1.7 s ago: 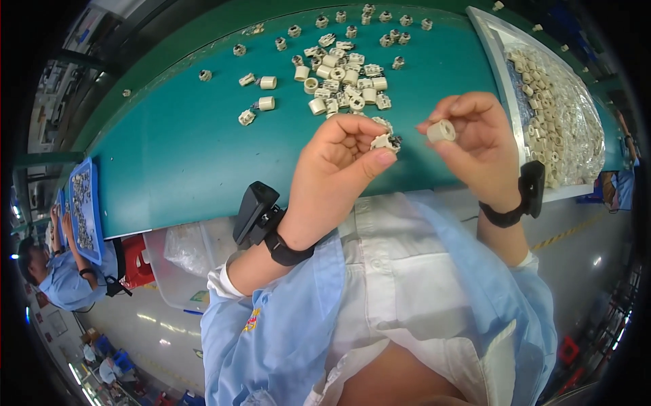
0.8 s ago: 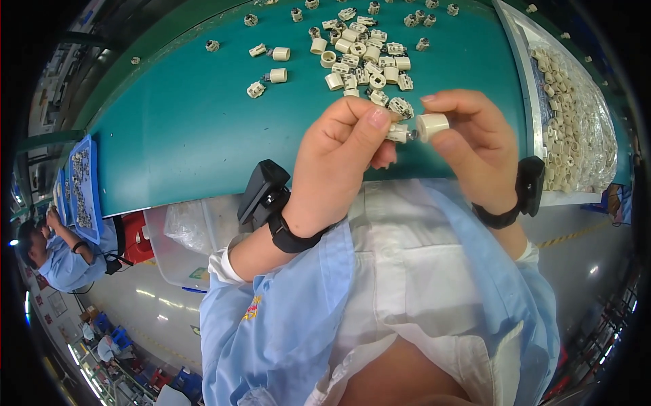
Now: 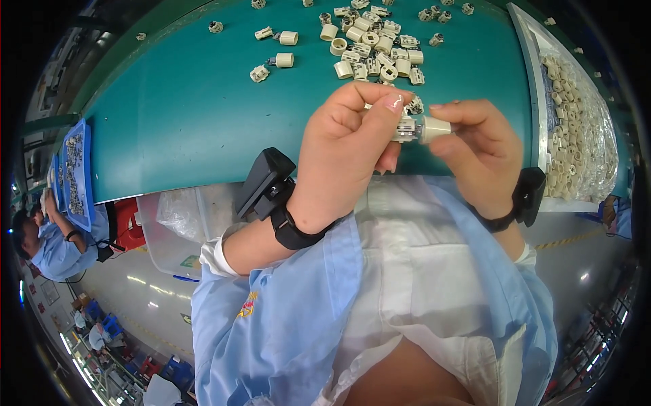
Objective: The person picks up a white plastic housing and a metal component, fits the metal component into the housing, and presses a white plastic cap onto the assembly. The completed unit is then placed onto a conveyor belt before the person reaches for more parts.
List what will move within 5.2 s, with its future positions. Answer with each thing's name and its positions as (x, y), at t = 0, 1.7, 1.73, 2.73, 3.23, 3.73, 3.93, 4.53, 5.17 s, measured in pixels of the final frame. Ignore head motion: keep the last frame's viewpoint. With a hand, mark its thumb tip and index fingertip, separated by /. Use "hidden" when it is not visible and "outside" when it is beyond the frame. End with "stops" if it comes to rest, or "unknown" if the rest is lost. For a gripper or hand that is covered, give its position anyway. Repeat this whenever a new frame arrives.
white plastic housing with metal insert: (406, 129) outside outside outside stops
white cylindrical plastic cap: (435, 129) hidden outside hidden hidden hidden hidden hidden hidden
white plastic housing with metal insert: (140, 37) (140, 37) (140, 37) (140, 37) (160, 13) outside outside (523, 158) (478, 158)
white cylindrical plastic cap: hidden hidden hidden hidden hidden (606, 121) (612, 114) (511, 105) (477, 138)
left hand: (395, 99)/(405, 99) (333, 58)/(337, 45) (338, 57)/(342, 44) (364, 69)/(368, 58) outside outside outside (463, 134)/(461, 86) (453, 142)/(451, 112)
right hand: (434, 147)/(437, 109) outside outside (569, 118)/(573, 109) (573, 108)/(576, 103) (606, 126)/(608, 115) (612, 123)/(608, 98) (526, 121)/(503, 80) (484, 154)/(477, 113)

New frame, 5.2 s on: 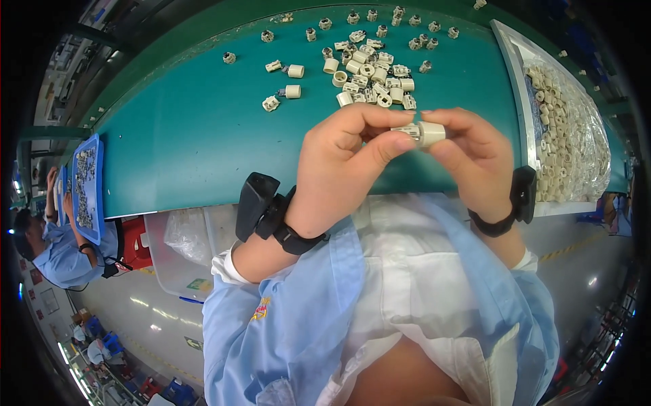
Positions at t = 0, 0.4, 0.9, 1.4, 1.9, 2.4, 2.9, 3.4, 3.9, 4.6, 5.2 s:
white plastic housing with metal insert: (407, 134) (406, 136) (393, 121) (348, 79) (355, 89) (367, 99) (383, 105) outside outside outside outside
white cylindrical plastic cap: (432, 134) (426, 138) (419, 125) (384, 88) (393, 95) (403, 101) (410, 107) outside outside outside outside
left hand: (409, 139)/(407, 117) (399, 140)/(401, 122) (388, 127)/(376, 111) (351, 90)/(335, 84) (354, 99)/(335, 91) (366, 109)/(346, 99) (376, 107)/(361, 96) (312, 70)/(321, 71) (360, 100)/(358, 101) (367, 104)/(364, 101) (296, 108)/(285, 88)
right hand: (440, 146)/(430, 115) (432, 150)/(422, 119) (407, 137)/(401, 111) (377, 105)/(365, 79) (385, 116)/(372, 80) (395, 124)/(382, 85) (398, 122)/(390, 93) outside outside (526, 11)/(524, 6) (554, 147)/(556, 137)

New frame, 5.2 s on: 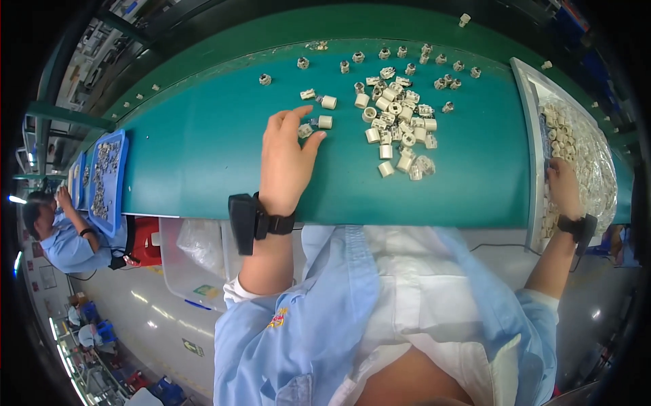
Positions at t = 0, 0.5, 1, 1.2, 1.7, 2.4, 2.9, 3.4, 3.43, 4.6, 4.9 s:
white cylindrical plastic cap: (325, 122) (320, 115) (360, 130) (370, 138) (415, 152) (410, 158) (372, 133) (434, 176) (437, 176) (465, 152) (468, 144)
white cylindrical plastic cap: hidden hidden hidden hidden (526, 164) (463, 158) hidden hidden hidden hidden hidden
left hand: (318, 132)/(309, 114) (324, 121)/(318, 103) (345, 116)/(357, 117) (358, 128)/(374, 128) (394, 142)/(413, 140) (405, 162)/(405, 142) (373, 143)/(369, 127) (413, 173)/(407, 154) (406, 169)/(398, 149) (303, 95)/(294, 81) (336, 79)/(328, 65)
right hand: (550, 169)/(553, 159) (547, 164)/(549, 153) (551, 170)/(549, 160) (553, 167)/(552, 156) (528, 174)/(530, 150) (471, 164)/(471, 140) (559, 166)/(569, 153) (434, 190)/(432, 164) (433, 189)/(431, 165) (466, 158)/(461, 136) (470, 150)/(466, 130)

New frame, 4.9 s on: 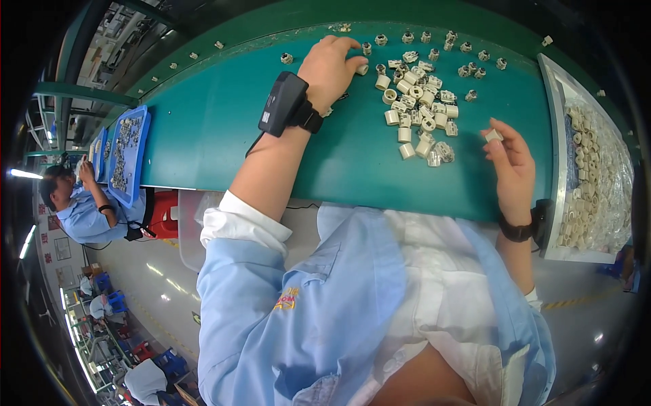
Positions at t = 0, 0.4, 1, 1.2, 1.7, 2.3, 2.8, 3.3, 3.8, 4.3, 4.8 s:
white cylindrical plastic cap: (493, 136) (504, 131) (513, 135) (510, 134) (470, 139) (466, 152) (473, 153) (463, 157) (454, 160) (452, 153) (455, 153)
white plastic housing with metal insert: (326, 43) (326, 43) (387, 69) (414, 102) (436, 148) (434, 154) (430, 154) (433, 158) (436, 160) (429, 152) (432, 147)
left hand: (361, 60)/(353, 46) (335, 47)/(323, 35) (382, 73)/(383, 62) (418, 113)/(420, 92) (434, 147)/(441, 130) (433, 165)/(440, 140) (430, 162)/(436, 138) (432, 164)/(439, 141) (431, 156)/(440, 147) (430, 158)/(430, 134) (423, 147)/(420, 120)
right hand: (495, 143)/(493, 122) (503, 138)/(499, 120) (513, 141)/(509, 121) (514, 140)/(506, 115) (481, 151)/(473, 119) (474, 164)/(472, 131) (488, 153)/(479, 133) (478, 145)/(467, 141) (457, 157)/(456, 149) (452, 167)/(454, 139) (444, 160)/(444, 135)

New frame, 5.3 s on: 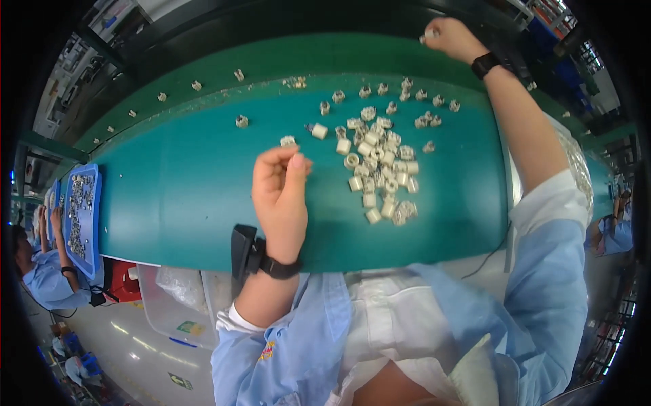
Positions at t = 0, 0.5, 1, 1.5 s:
white cylindrical plastic cap: (430, 35) (413, 36) stops
white plastic housing with metal insert: (422, 40) (410, 42) stops
left hand: (302, 161)/(298, 152) (306, 171)/(303, 165) stops
right hand: (427, 43)/(430, 36) (414, 47)/(417, 43) (383, 22)/(387, 11) (266, 83)/(252, 73)

